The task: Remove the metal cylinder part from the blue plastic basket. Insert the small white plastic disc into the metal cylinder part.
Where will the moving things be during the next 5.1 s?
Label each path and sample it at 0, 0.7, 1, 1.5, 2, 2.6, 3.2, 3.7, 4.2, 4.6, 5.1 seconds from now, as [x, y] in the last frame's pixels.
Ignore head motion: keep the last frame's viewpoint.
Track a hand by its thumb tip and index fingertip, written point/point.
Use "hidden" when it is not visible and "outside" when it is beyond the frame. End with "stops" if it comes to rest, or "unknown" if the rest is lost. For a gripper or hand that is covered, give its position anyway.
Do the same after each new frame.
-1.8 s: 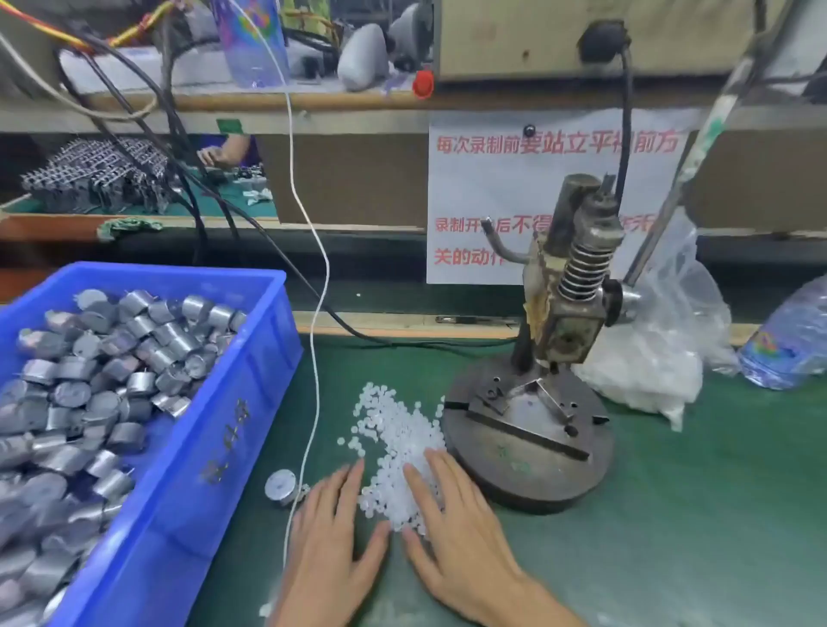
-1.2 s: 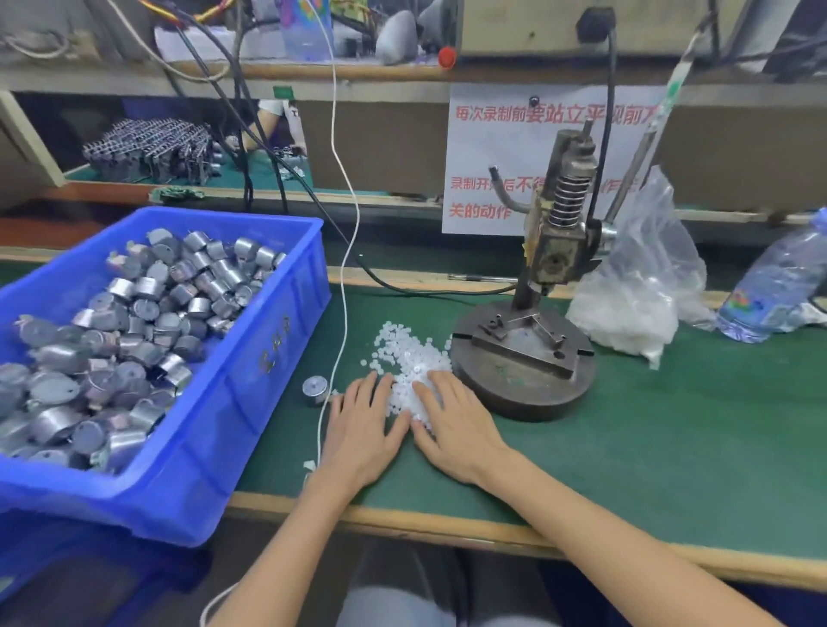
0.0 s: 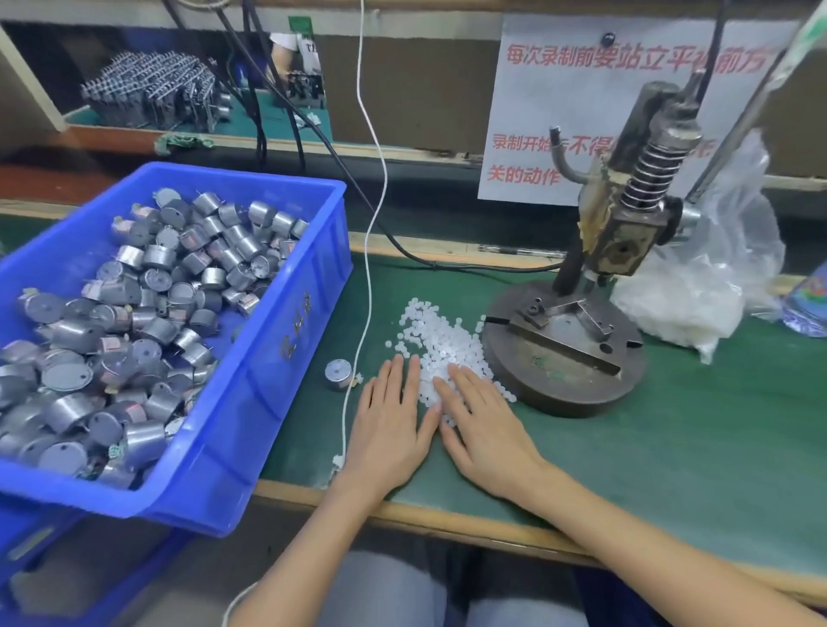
small metal cylinder part: hidden hidden hidden hidden hidden [147, 302] [392, 296] [494, 390] [472, 367] [457, 385] [473, 403]
left hand: [435, 397]/[413, 348] [427, 385]/[425, 357] [416, 379]/[420, 372] [384, 329]/[390, 299] [156, 353]/[167, 324] [168, 313]/[149, 308] [368, 298]/[369, 306] [472, 415]/[467, 394] [440, 384]/[444, 380] [427, 390]/[429, 393] [457, 424]/[452, 418]
right hand: [439, 416]/[435, 367] [443, 396]/[443, 392] [447, 392]/[446, 384] [428, 365]/[418, 354] [170, 339]/[176, 341] [151, 347]/[154, 321] [381, 315]/[371, 285] [490, 397]/[490, 375] [469, 375]/[468, 352] [452, 382]/[451, 377] [468, 406]/[473, 391]

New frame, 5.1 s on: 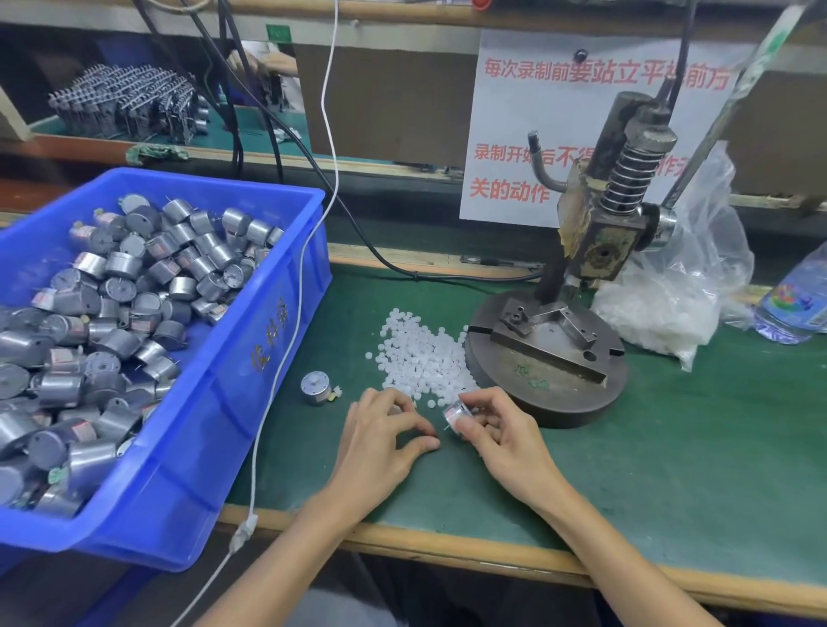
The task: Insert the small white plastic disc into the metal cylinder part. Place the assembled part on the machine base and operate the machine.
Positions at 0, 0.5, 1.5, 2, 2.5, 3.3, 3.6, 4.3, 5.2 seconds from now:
small metal cylinder part: [457, 415] [437, 419] [426, 430] [440, 416] [529, 351] [571, 316] stops
metal press lever handle: [730, 106] [730, 106] [730, 106] [730, 106] [730, 106] [730, 106] [730, 106] outside [750, 87]
left hand: [441, 438]/[435, 432] [399, 428]/[400, 408] [399, 428]/[403, 413] [418, 432]/[422, 397] [524, 354]/[527, 352] [565, 327]/[547, 292] [564, 326]/[553, 302] stops
right hand: [452, 418]/[457, 402] [438, 418]/[438, 408] [428, 432]/[426, 423] [439, 410]/[435, 406] [522, 344]/[509, 354] [567, 334]/[569, 300] [616, 294]/[600, 283] outside/[818, 117] [704, 150]/[708, 134]

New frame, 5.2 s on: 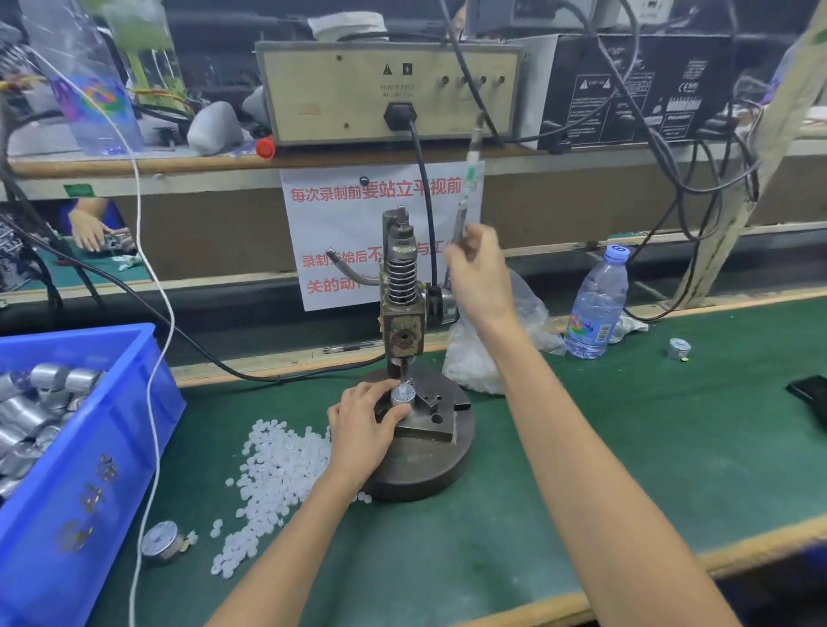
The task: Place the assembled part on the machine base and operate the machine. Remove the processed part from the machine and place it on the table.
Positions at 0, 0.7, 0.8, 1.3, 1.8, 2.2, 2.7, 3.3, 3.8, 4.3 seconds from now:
small metal cylinder part: [403, 394] [596, 428] [633, 427] [678, 430] [672, 438] [672, 438] hidden hidden hidden hidden
small metal cylinder part: hidden hidden hidden hidden hidden hidden hidden hidden outside [244, 439]
left hand: [406, 396]/[397, 377] [568, 445]/[580, 419] [602, 453]/[602, 417] [614, 447]/[605, 413] [533, 406]/[532, 378] [357, 371]/[362, 345] outside outside outside [232, 452]/[229, 442]
right hand: [451, 245]/[452, 233] [575, 437]/[576, 427] [611, 432]/[615, 426] [661, 419]/[676, 417] [560, 363]/[557, 363] [375, 335]/[371, 353] [24, 393]/[46, 420] outside outside [238, 429]/[236, 429]

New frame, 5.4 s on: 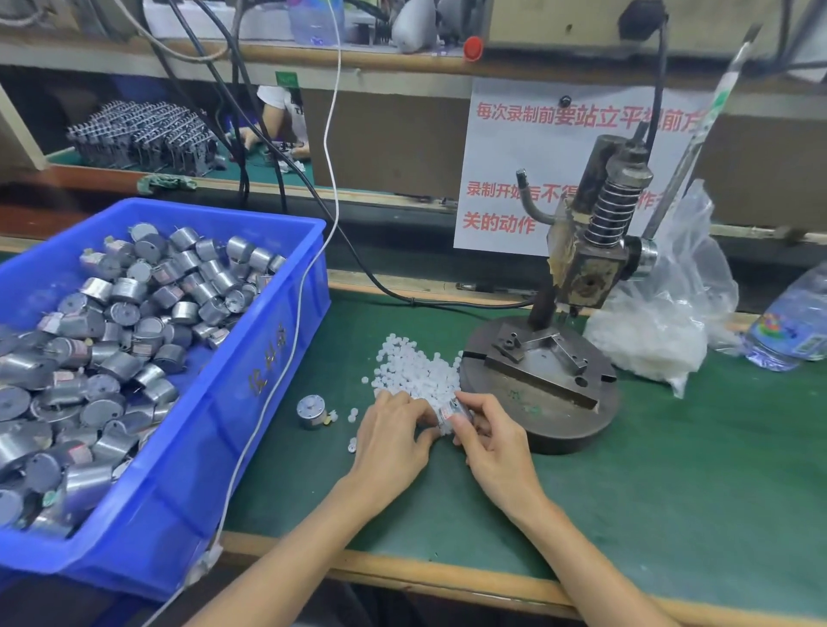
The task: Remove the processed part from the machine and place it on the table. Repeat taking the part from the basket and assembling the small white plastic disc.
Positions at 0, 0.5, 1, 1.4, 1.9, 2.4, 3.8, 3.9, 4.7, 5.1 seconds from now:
small metal cylinder part: [452, 415] [455, 419] [455, 440] [454, 442] [451, 448] [441, 445] [557, 345] [549, 347] stops
metal press lever handle: [699, 134] [699, 134] [699, 134] [699, 134] [699, 134] [699, 134] [699, 134] [699, 134] [725, 144] [779, 232]
left hand: [441, 418]/[436, 417] [441, 434]/[437, 439] [436, 438]/[441, 444] [422, 452]/[434, 428] [447, 455]/[436, 437] [440, 456]/[444, 425] [566, 341]/[551, 340] [556, 343]/[551, 327] [565, 351]/[551, 332] [561, 349]/[543, 331]
right hand: [449, 416]/[452, 400] [453, 421]/[455, 403] [452, 438]/[453, 434] [449, 444]/[447, 438] [446, 448]/[446, 441] [443, 457]/[438, 443] [559, 360]/[556, 346] [557, 357]/[548, 337] [754, 92]/[714, 106] [767, 222]/[736, 225]

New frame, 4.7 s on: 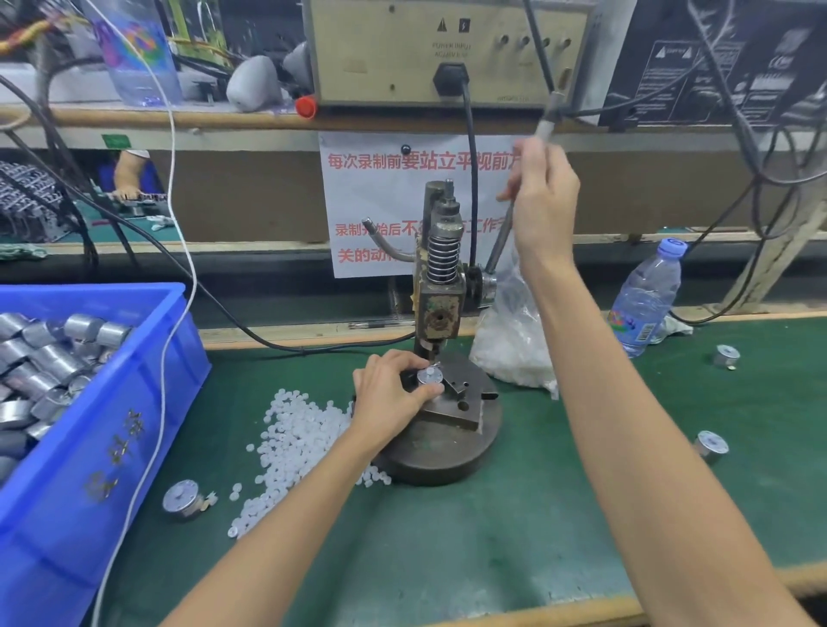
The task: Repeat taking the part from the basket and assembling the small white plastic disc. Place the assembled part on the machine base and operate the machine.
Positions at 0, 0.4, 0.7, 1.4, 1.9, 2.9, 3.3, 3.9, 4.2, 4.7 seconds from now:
small metal cylinder part: [430, 376] [429, 378] [430, 377] [535, 423] [666, 471] hidden hidden hidden hidden hidden
metal press lever handle: [523, 185] [565, 258] [551, 195] [505, 182] stops
left hand: [443, 379]/[430, 362] [441, 377]/[424, 362] [442, 378]/[426, 359] [551, 438]/[539, 413] [640, 488]/[627, 450] [112, 377]/[95, 338] outside outside outside [267, 407]/[284, 415]
right hand: [529, 144]/[506, 155] [552, 252]/[529, 258] [529, 214]/[520, 193] [524, 448]/[535, 420] [658, 475]/[672, 472] [171, 364]/[164, 342] outside outside outside [265, 429]/[278, 413]

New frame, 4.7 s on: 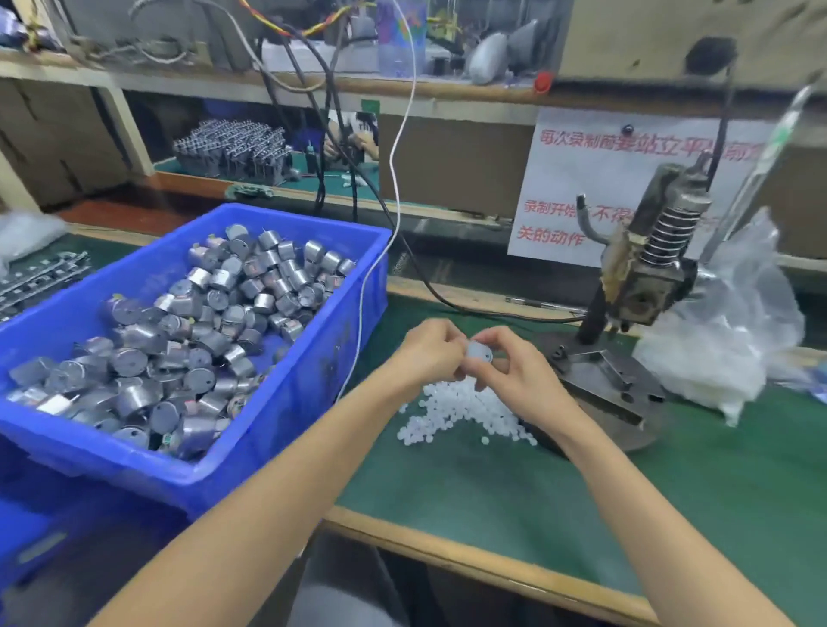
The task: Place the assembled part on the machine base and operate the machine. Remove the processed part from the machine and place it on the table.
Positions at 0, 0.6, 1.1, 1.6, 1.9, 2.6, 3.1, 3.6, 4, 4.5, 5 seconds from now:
small metal cylinder part: [478, 354] [522, 435] [508, 441] [503, 449] [501, 450] [499, 449] [506, 442] [595, 369] stops
metal press lever handle: [762, 164] [762, 164] [762, 164] [762, 164] [762, 164] [762, 164] [762, 164] [762, 164] [762, 164] outside outside
left hand: [458, 343]/[470, 354] [487, 437]/[498, 443] [496, 466]/[495, 438] [493, 468]/[501, 433] [493, 458]/[501, 443] [488, 458]/[497, 444] [516, 465]/[508, 428] [607, 373]/[601, 340] [607, 367]/[598, 349] stops
right hand: [457, 359]/[468, 350] [522, 437]/[517, 415] [509, 445]/[508, 432] [503, 451]/[499, 434] [504, 454]/[498, 434] [502, 459]/[491, 433] [513, 440]/[505, 437] [623, 418]/[624, 392] [721, 319]/[711, 295] [816, 211]/[821, 238] [792, 192]/[798, 171]

